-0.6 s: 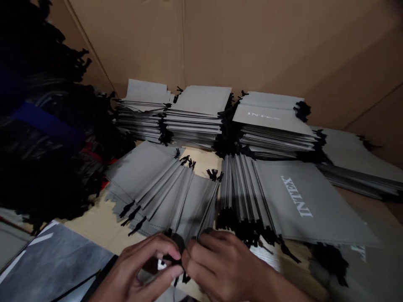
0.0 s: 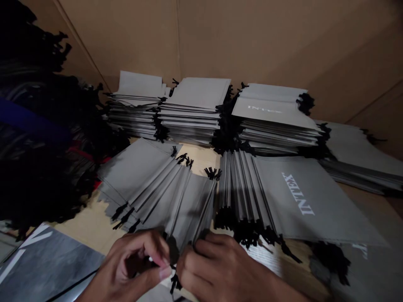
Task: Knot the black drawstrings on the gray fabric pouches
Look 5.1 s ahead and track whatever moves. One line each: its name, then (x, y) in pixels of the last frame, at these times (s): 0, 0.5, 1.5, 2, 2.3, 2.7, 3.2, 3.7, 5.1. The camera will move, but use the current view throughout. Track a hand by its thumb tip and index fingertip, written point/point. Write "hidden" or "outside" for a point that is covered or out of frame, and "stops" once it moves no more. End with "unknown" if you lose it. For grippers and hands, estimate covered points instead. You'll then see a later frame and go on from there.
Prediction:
gray fabric pouch with black drawstring: (196, 208) (194, 203) (194, 208) (192, 210) (185, 208) (184, 209) (184, 207) (185, 208) (195, 214)
left hand: (170, 264)/(157, 272) (153, 247)/(159, 235) (159, 263)/(173, 238) (166, 243)/(173, 217) (158, 244)/(179, 234) (158, 239)/(176, 232) (157, 235)/(169, 227) (161, 264)/(167, 242) (160, 253)/(160, 273)
right hand: (183, 276)/(183, 274) (183, 264)/(182, 256) (192, 247)/(180, 245) (199, 239)/(186, 236) (201, 249)/(190, 243) (193, 255)/(183, 242) (197, 246)/(185, 247) (190, 248)/(178, 244) (186, 248)/(180, 253)

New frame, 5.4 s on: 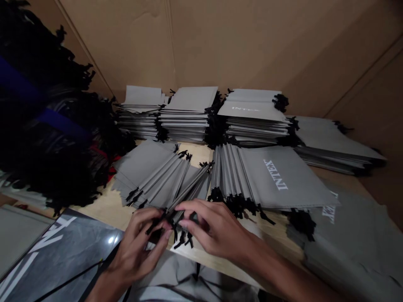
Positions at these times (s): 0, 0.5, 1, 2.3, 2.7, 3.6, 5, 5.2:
gray fabric pouch with black drawstring: (191, 190) (193, 190) (194, 188) (200, 188) (198, 188) (198, 188) (199, 194) (199, 195)
left hand: (160, 226)/(168, 224) (163, 230)/(169, 229) (167, 230)/(174, 228) (180, 227)/(186, 229) (182, 227)/(186, 231) (184, 227)/(189, 232) unknown
right hand: (183, 222)/(175, 215) (181, 238)/(174, 225) (184, 234)/(176, 230) (212, 240)/(194, 222) (199, 234)/(194, 226) (200, 233)/(197, 224) (202, 250)/(193, 259) (198, 251)/(189, 258)

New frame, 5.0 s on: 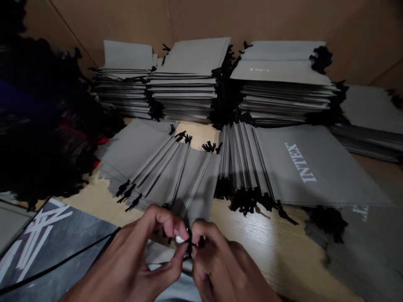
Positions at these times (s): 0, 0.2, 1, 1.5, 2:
right hand: (204, 253)/(193, 263) (199, 257)/(189, 261) (222, 249)/(216, 260) (222, 234)/(227, 246) (223, 232)/(222, 244)

